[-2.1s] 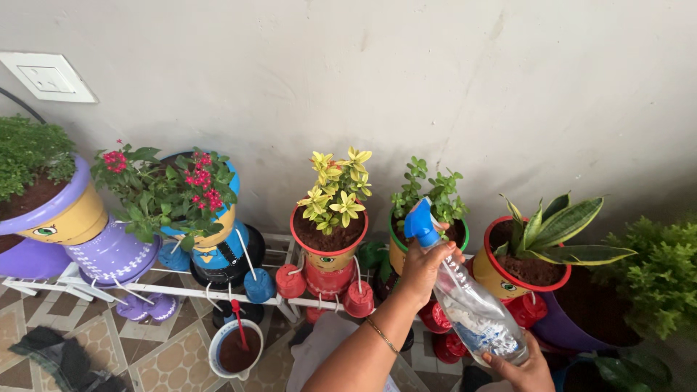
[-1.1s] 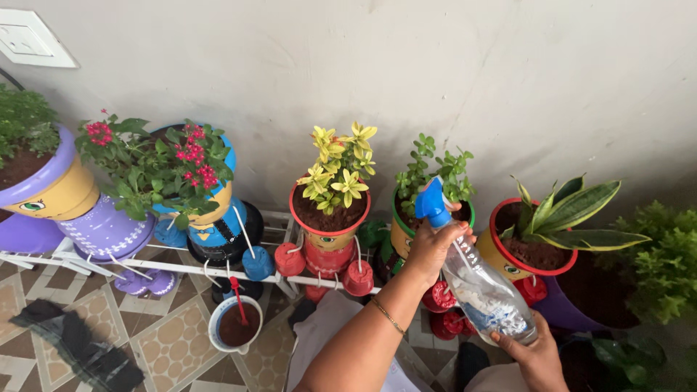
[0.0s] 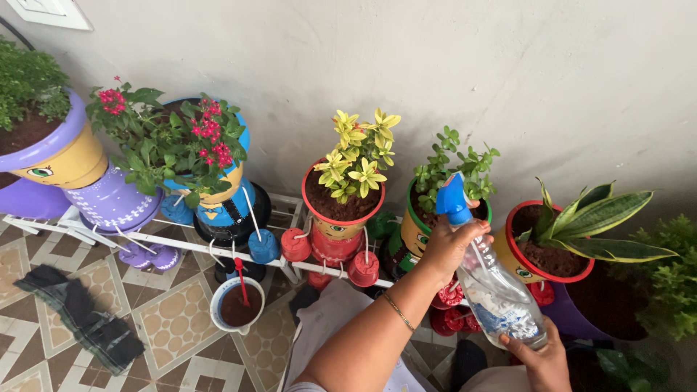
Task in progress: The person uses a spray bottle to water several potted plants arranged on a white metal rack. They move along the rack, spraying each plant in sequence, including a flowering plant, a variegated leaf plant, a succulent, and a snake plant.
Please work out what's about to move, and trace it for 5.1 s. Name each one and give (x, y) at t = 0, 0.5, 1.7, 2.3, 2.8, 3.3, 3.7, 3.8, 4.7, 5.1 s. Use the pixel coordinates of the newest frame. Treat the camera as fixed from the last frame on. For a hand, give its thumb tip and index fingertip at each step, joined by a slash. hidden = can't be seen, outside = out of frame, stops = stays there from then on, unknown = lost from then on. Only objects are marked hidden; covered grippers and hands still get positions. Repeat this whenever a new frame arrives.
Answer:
right hand: (506, 336)/(525, 315) (504, 336)/(524, 314) (514, 341)/(533, 318) (512, 340)/(531, 320) (512, 341)/(531, 319) (513, 340)/(531, 318) (512, 339)/(531, 317) (513, 340)/(533, 317) (517, 339)/(537, 317) (520, 341)/(539, 318)

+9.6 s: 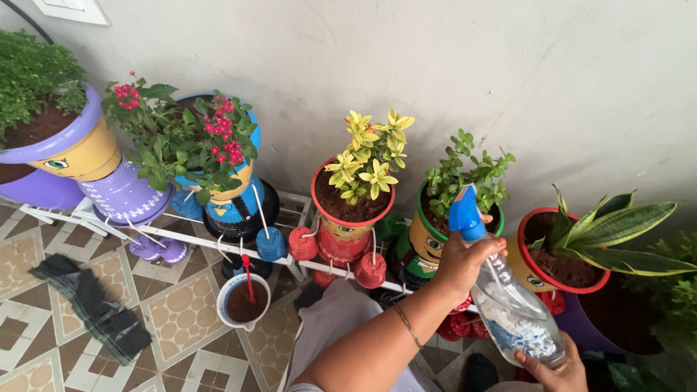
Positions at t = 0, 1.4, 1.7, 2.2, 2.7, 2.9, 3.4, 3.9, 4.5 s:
clear spray bottle with blue nozzle: (506, 295) (514, 302) (505, 295) (479, 276) (477, 275) (479, 274) (476, 274) (478, 280) (484, 290)
left hand: (499, 242)/(491, 221) (503, 250)/(497, 229) (497, 241)/(492, 219) (470, 222)/(464, 203) (467, 222)/(463, 201) (471, 223)/(466, 202) (467, 223)/(462, 203) (468, 227)/(462, 208) (475, 240)/(466, 217)
right hand: (522, 355)/(544, 332) (527, 360)/(549, 338) (518, 353)/(540, 331) (491, 336)/(514, 310) (488, 334)/(511, 309) (490, 333)/(512, 307) (490, 333)/(510, 308) (493, 337)/(516, 312) (500, 347)/(519, 321)

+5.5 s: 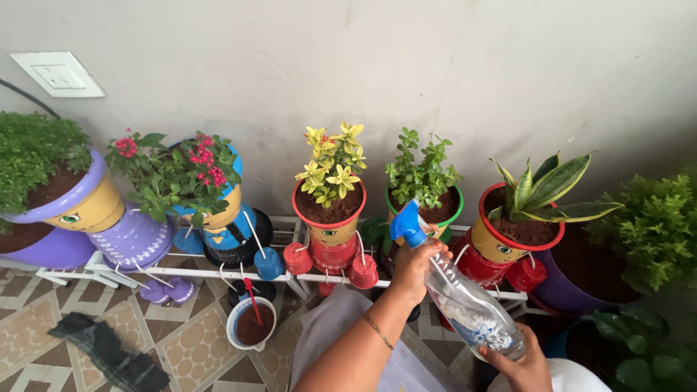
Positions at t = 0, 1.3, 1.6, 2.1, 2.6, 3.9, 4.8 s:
clear spray bottle with blue nozzle: (460, 294) (467, 302) (470, 301) (471, 305) (480, 331) (523, 304) (525, 290)
left hand: (435, 245)/(433, 231) (446, 251)/(445, 234) (450, 251)/(449, 234) (453, 255)/(450, 239) (506, 311)/(494, 276) (531, 346)/(520, 287) (508, 330)/(499, 297)
right hand: (484, 350)/(507, 327) (488, 356)/(510, 333) (491, 355)/(513, 334) (493, 360)/(513, 336) (480, 365)/(510, 322) (519, 292)/(541, 261) (540, 267)/(537, 261)

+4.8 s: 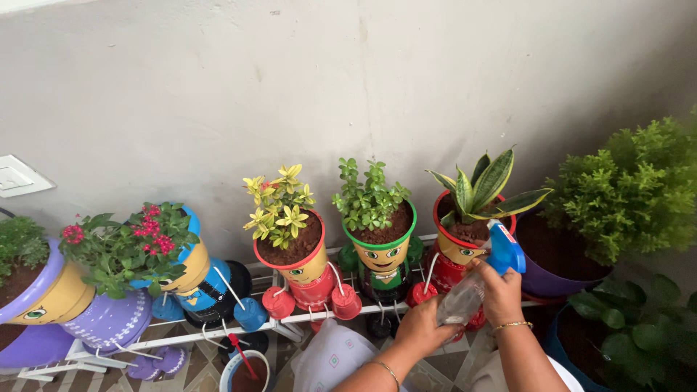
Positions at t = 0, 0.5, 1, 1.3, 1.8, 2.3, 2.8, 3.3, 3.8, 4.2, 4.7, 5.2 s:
clear spray bottle with blue nozzle: (472, 287) (476, 287) (473, 288) (470, 288) (466, 288) (469, 285) (477, 286) (476, 300) (480, 304) (474, 300) stops
left hand: (462, 329)/(451, 299) (460, 329)/(448, 299) (461, 329)/(446, 298) (459, 329)/(446, 300) (457, 329)/(445, 300) (457, 327)/(446, 297) (466, 331)/(450, 297) (454, 352)/(442, 318) (458, 353)/(446, 315) (455, 349)/(441, 313) (457, 346)/(443, 312) (453, 345)/(439, 307)
right hand: (480, 262)/(477, 257) (487, 265)/(484, 253) (482, 263)/(481, 252) (478, 263)/(477, 251) (474, 262)/(471, 256) (478, 264)/(476, 254) (491, 260)/(489, 244) (487, 277)/(488, 254) (494, 273)/(494, 257) (489, 273)/(490, 258) stops

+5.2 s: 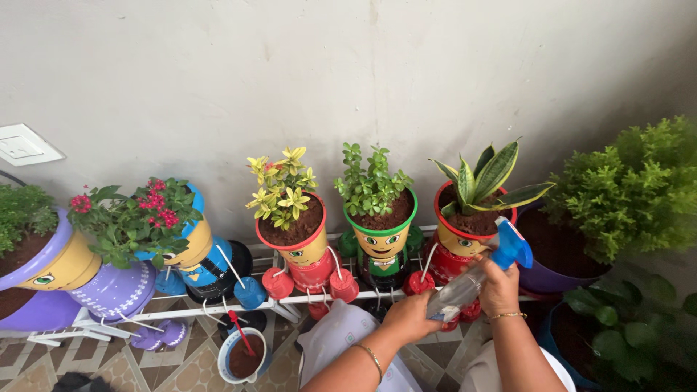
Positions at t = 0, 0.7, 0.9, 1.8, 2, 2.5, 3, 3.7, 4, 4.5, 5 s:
left hand: (444, 329)/(434, 292) (441, 330)/(431, 290) (441, 330)/(431, 290) (440, 331)/(431, 293) (440, 331)/(431, 292) (438, 331)/(427, 297) (439, 331)/(427, 297) (446, 330)/(434, 297) (450, 331)/(441, 296) (455, 334)/(445, 301) (456, 334)/(445, 302)

